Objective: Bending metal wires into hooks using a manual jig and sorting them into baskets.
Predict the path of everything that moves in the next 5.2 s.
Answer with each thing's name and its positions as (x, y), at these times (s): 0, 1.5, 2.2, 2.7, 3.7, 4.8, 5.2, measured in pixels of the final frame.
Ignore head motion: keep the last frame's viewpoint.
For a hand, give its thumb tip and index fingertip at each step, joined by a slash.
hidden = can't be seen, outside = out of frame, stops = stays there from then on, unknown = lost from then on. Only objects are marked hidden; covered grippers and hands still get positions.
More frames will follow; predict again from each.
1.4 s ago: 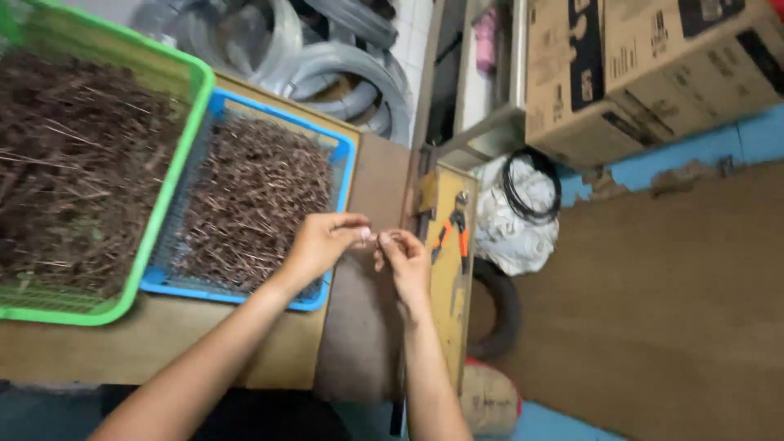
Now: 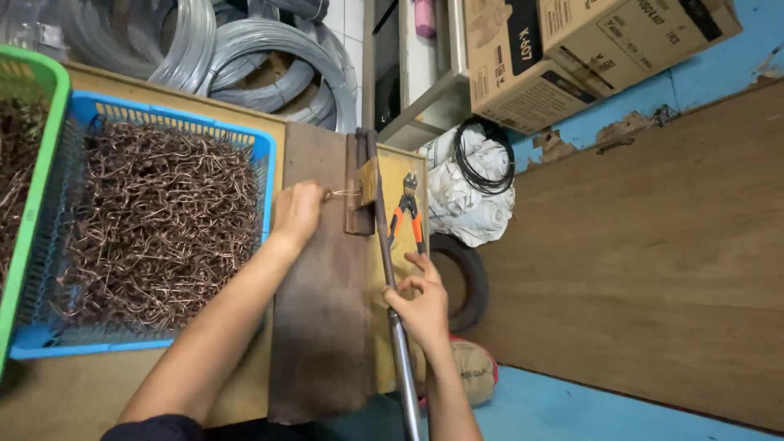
metal jig lever with chrome handle: (393, 300) (377, 295) (381, 293) (378, 289) (380, 274) (378, 279) (374, 288)
copper wire hook: (343, 192) (362, 187) (367, 186) (368, 190) (369, 188) (370, 190) (363, 194)
left hand: (327, 189)/(323, 206) (352, 184)/(350, 190) (361, 189)/(364, 184) (367, 187)/(365, 193) (369, 191)/(369, 188) (367, 192)/(364, 187) (363, 195)/(362, 191)
right hand: (385, 292)/(397, 296) (368, 295)/(383, 301) (392, 265)/(363, 287) (382, 264)/(368, 306) (379, 264)/(361, 306) (377, 267)/(364, 295) (365, 280)/(376, 287)

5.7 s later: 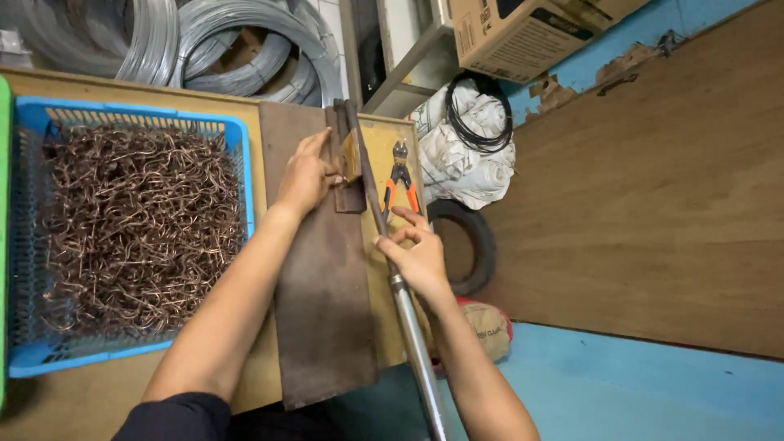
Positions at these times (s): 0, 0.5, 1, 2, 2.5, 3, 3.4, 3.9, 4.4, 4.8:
metal jig lever with chrome handle: (392, 265) (375, 272) (359, 272) (349, 267) stops
copper wire hook: (342, 180) (322, 195) (284, 206) (99, 214) hidden hidden hidden hidden hidden hidden
left hand: (340, 183)/(341, 175) (315, 201)/(314, 196) (277, 214)/(276, 207) (89, 226)/(78, 207) outside outside outside outside outside outside
right hand: (376, 242)/(387, 247) (360, 256)/(372, 259) (349, 262)/(363, 264) (133, 213)/(133, 187) outside outside outside outside outside outside/(10, 183)

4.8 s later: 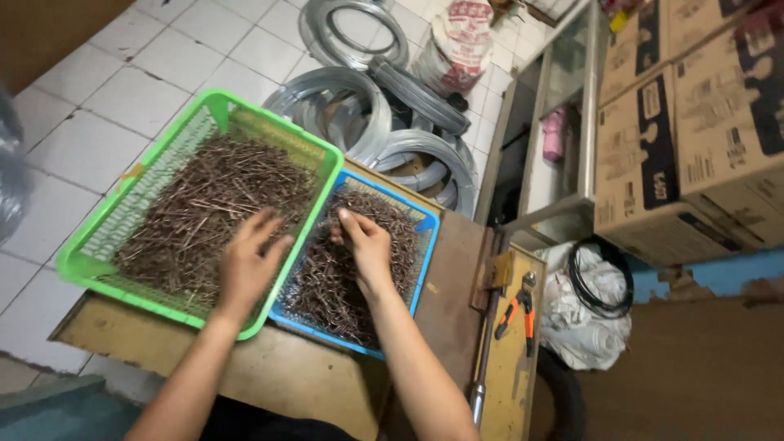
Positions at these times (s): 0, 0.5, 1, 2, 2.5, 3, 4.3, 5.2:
metal jig lever with chrome handle: (483, 361) (483, 361) (489, 370) (532, 379) (514, 375) (506, 373) (505, 367) (502, 355)
copper wire hook: (338, 223) (439, 292) (483, 277) (492, 279) (502, 280) stops
left hand: (291, 243)/(282, 222) (429, 296)/(434, 289) (476, 279)/(480, 275) (485, 280)/(488, 278) (497, 280)/(500, 280) (500, 276)/(500, 275) stops
right hand: (345, 216)/(343, 216) (452, 289)/(447, 290) (482, 361)/(494, 364) (526, 358)/(538, 370) (508, 358)/(521, 369) (500, 357)/(513, 372) (511, 343)/(490, 382) (505, 343)/(480, 379)

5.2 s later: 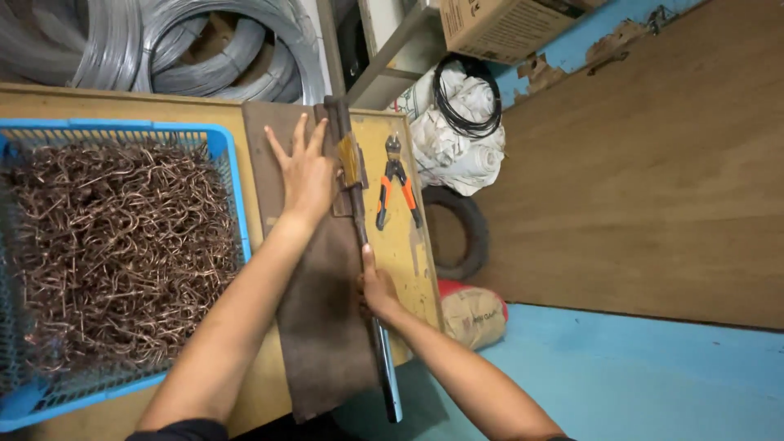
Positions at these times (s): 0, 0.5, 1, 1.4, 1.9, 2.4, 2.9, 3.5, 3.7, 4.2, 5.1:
metal jig lever with chrome handle: (369, 260) (368, 259) (368, 272) (401, 275) (399, 264) (370, 282) (360, 272) stops
copper wire hook: (338, 170) (339, 171) (338, 173) (338, 191) (337, 196) (321, 222) (186, 321) (174, 302) hidden hidden hidden
left hand: (337, 174)/(335, 171) (328, 170)/(335, 169) (331, 172)/(331, 169) (336, 193)/(337, 188) (328, 191)/(331, 172) (308, 230)/(315, 227) (184, 336)/(193, 326) (167, 311)/(163, 306) (110, 340)/(112, 325) outside outside
right hand: (364, 250)/(355, 296) (364, 249)/(354, 297) (366, 260)/(365, 277) (392, 250)/(394, 266) (386, 241)/(389, 254) (360, 266)/(369, 275) (263, 317)/(270, 288) (200, 303)/(197, 295) (189, 302)/(182, 295) outside outside

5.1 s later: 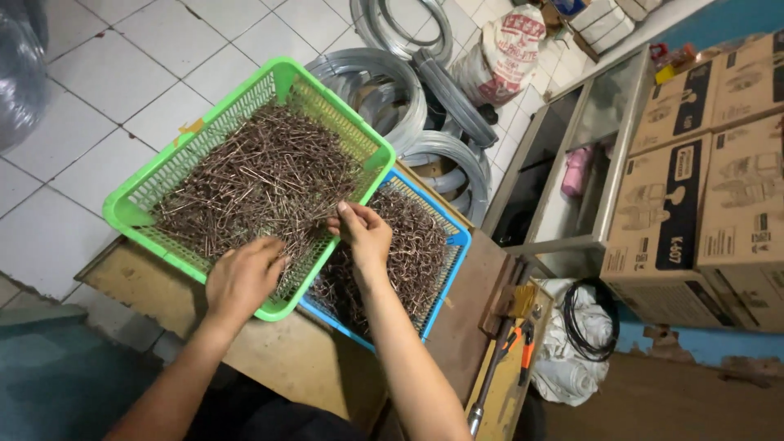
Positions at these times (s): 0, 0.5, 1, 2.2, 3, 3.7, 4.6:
metal jig lever with chrome handle: (485, 386) (485, 386) (490, 391) (518, 413) (528, 395) (511, 388) (512, 380)
copper wire hook: (328, 218) (406, 275) (512, 306) (525, 310) stops
left hand: (282, 263)/(283, 251) (391, 277)/(397, 272) (499, 304)/(500, 299) (523, 309)/(519, 310) (525, 308)/(520, 305) stops
right hand: (343, 206)/(346, 206) (428, 270)/(426, 268) (485, 376)/(501, 376) (521, 393)/(527, 406) (550, 379)/(528, 414) (523, 377)/(493, 404) (523, 369)/(488, 398)

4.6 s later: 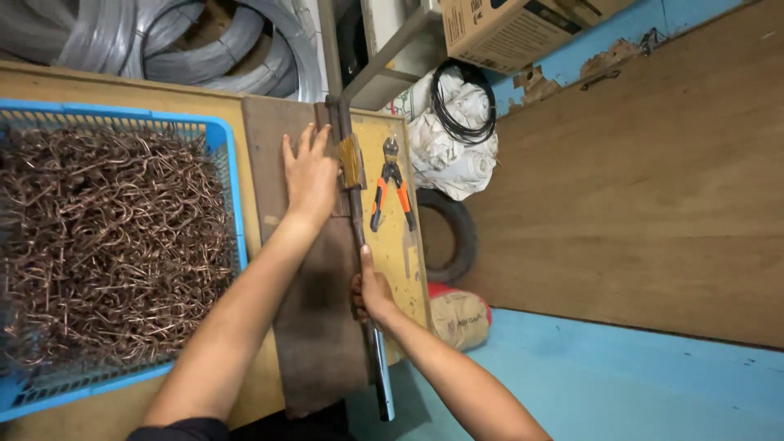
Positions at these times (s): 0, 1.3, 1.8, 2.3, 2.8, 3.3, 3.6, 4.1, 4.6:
metal jig lever with chrome handle: (365, 261) (366, 268) (366, 269) (381, 285) (403, 268) (398, 270) (370, 282) (349, 278) (349, 278)
copper wire hook: (339, 172) (339, 174) (338, 175) (340, 180) (339, 192) (338, 197) (319, 223) (155, 338) (93, 320)
left hand: (340, 173)/(336, 175) (342, 178)/(334, 175) (341, 177)/(333, 175) (344, 183)/(338, 180) (338, 195)/(338, 188) (335, 202)/(334, 198) (309, 226)/(308, 223) (149, 356)/(159, 348) (86, 327)/(80, 313)
right hand: (360, 251)/(347, 297) (363, 254)/(352, 297) (365, 255)/(357, 287) (369, 272)/(377, 281) (392, 250)/(398, 259) (387, 253)/(395, 266) (361, 274)/(373, 281) (311, 292)/(323, 274) (132, 355)/(118, 316)

